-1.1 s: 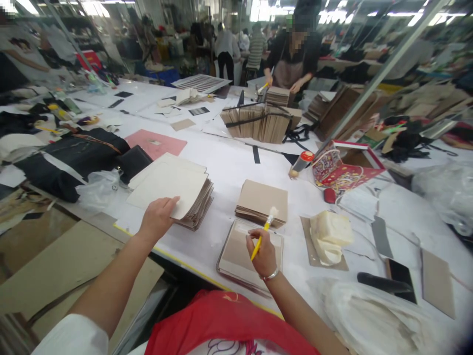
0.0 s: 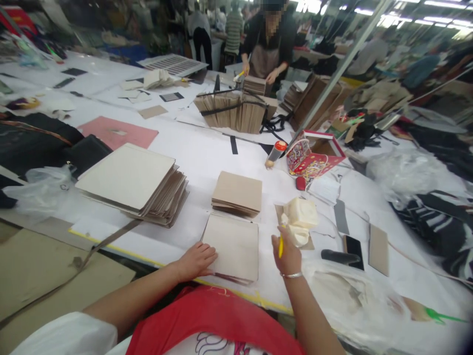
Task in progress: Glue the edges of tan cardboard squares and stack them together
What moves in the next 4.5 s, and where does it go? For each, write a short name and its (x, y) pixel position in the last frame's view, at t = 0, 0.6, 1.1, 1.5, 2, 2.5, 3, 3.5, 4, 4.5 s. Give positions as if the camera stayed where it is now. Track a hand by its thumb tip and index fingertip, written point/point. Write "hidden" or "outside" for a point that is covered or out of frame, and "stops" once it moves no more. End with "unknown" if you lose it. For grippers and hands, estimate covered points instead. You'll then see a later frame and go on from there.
yellow glue brush: (281, 245) (239, 172) (254, 200) (270, 230) (273, 233) (276, 255) (267, 251) (264, 253) stops
off-white panel: (231, 247) (227, 268) stops
tan cardboard square: (238, 190) (238, 190) (238, 190) (238, 190) (239, 188) (234, 233) (229, 239) stops
left hand: (215, 270)/(218, 254) (241, 219)/(242, 202) (240, 213)/(242, 203) (238, 203)/(241, 200) (237, 209)/(233, 205) (207, 236)/(209, 230) (202, 242)/(201, 245) stops
right hand: (271, 234)/(275, 226) (230, 170)/(232, 176) unknown

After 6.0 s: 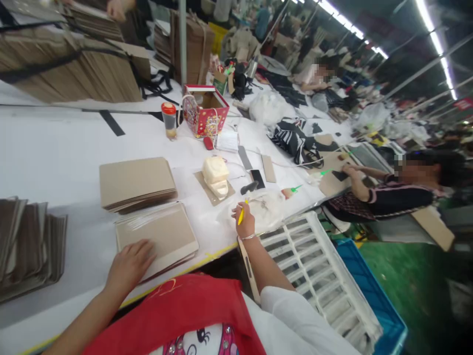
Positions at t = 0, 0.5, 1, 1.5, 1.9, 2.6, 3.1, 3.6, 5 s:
yellow glue brush: (242, 214) (245, 219) (252, 221) (197, 225) (180, 211) (173, 202) (172, 203) (195, 201) (188, 220)
white strip: hidden hidden hidden (173, 219) (138, 224) (138, 216) (138, 217) (128, 218) hidden
off-white panel: outside outside outside outside outside outside outside outside (153, 239)
left hand: (151, 255)/(152, 246) (152, 255)/(152, 245) (152, 258)/(151, 246) (163, 231)/(168, 223) (122, 232)/(124, 240) (122, 226)/(118, 236) (122, 227)/(118, 236) (46, 264)/(31, 262) (150, 274)/(154, 261)
right hand: (236, 209)/(236, 204) (244, 220)/(244, 216) (247, 219)/(247, 215) (186, 229)/(189, 224) (171, 217)/(174, 209) (167, 206)/(170, 199) (168, 206)/(170, 199) (188, 203)/(192, 195) (180, 226)/(186, 218)

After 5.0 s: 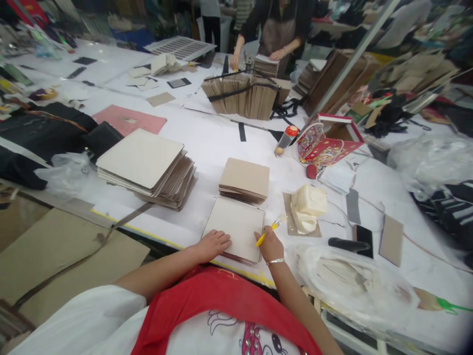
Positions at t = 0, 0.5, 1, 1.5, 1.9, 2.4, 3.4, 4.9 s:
yellow glue brush: (267, 234) (247, 168) (258, 159) (270, 196) (294, 230) (279, 229) (267, 235) (265, 228)
off-white panel: (236, 229) (232, 252) stops
tan cardboard square: (245, 177) (245, 177) (245, 177) (245, 177) (245, 177) (240, 205) (234, 225) (234, 223)
left hand: (224, 253)/(230, 246) (248, 206)/(251, 192) (247, 206)/(249, 190) (248, 193)/(249, 186) (244, 191)/(246, 193) (231, 216)/(230, 211) (210, 219)/(207, 224) (209, 217)/(209, 211)
right hand: (259, 234)/(265, 230) (242, 165)/(241, 169) (254, 157)/(253, 161) (266, 193)/(265, 189) (286, 223)/(286, 214) (268, 223)/(274, 222) (259, 232)/(261, 231) (260, 229)/(265, 227)

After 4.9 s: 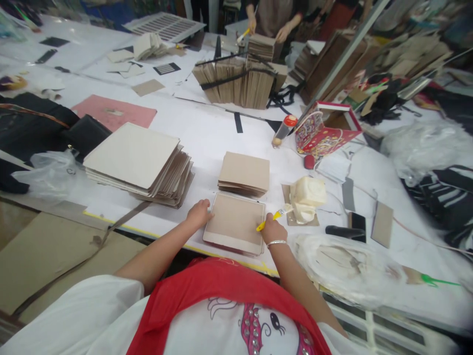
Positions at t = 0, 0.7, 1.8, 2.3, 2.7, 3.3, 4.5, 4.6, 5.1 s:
yellow glue brush: (268, 222) (263, 206) (324, 266) (328, 274) (311, 255) (282, 222) (265, 211) stops
white strip: hidden hidden hidden hidden hidden (247, 217) (239, 203) stops
left hand: (211, 214)/(210, 208) (233, 233)/(238, 224) (237, 247)/(244, 233) (236, 248)/(243, 233) (260, 244)/(259, 221) (233, 222)/(230, 222) (222, 198)/(218, 201) stops
right hand: (262, 223)/(267, 220) (258, 202)/(256, 205) (324, 268)/(323, 261) (329, 275)/(328, 269) unknown

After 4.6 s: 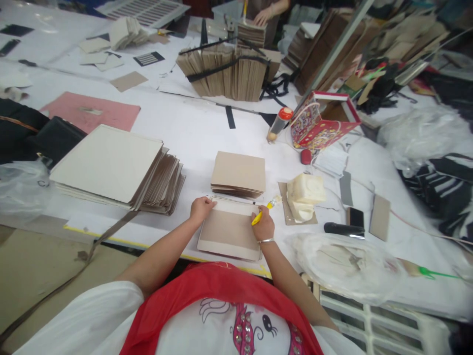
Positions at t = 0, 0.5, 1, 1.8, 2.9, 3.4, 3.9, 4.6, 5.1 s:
yellow glue brush: (262, 214) (264, 212) (265, 216) (273, 236) (262, 232) (257, 232) (249, 233) (267, 230) (236, 164)
off-white panel: (108, 163) (108, 163) (108, 163) (108, 163) (108, 163) (106, 165) (214, 228) (234, 229) (233, 233)
left hand: (215, 203)/(211, 207) (216, 203)/(210, 208) (221, 213)/(224, 203) (222, 229)/(221, 228) (213, 227)/(206, 218) (126, 201)/(118, 183) (223, 261)/(233, 251) (221, 260)/(230, 245) (248, 204)/(249, 185)
right hand: (254, 214)/(259, 208) (258, 213)/(261, 208) (257, 217)/(260, 210) (271, 236)/(269, 230) (255, 235)/(261, 227) (246, 231)/(251, 220) (240, 234)/(244, 225) (260, 233)/(264, 226) (228, 160)/(229, 166)

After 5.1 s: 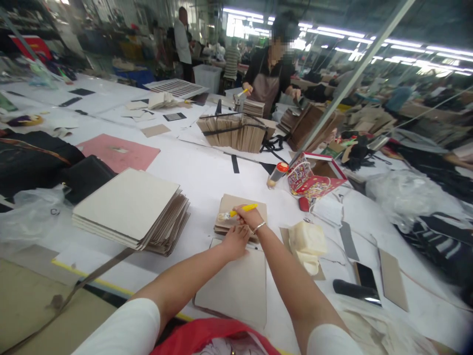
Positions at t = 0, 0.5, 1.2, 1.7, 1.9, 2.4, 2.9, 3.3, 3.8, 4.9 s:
yellow glue brush: (242, 210) (261, 199) (292, 267) (221, 277) (233, 245) (278, 273) outside (313, 324) (285, 285) (271, 297)
tan cardboard square: (242, 212) (242, 212) (242, 212) (242, 212) (242, 212) (242, 212) (242, 212) (242, 217) (246, 222) (233, 272)
left hand: (251, 251)/(252, 231) (252, 254)/(252, 231) (250, 259)/(251, 241) (236, 323)/(242, 307) (236, 325)/(241, 307) (236, 330)/(243, 310) (243, 304)/(244, 291) (240, 235)/(248, 222) (248, 252)/(243, 241) (207, 270)/(204, 276)
right hand: (235, 207)/(235, 211) (257, 195)/(256, 201) (284, 264)/(282, 257) (214, 276)/(214, 277) (225, 245)/(225, 245) (271, 271)/(268, 266) (289, 346)/(281, 330) (306, 311)/(302, 297) (276, 277)/(279, 276) (264, 290)/(266, 287)

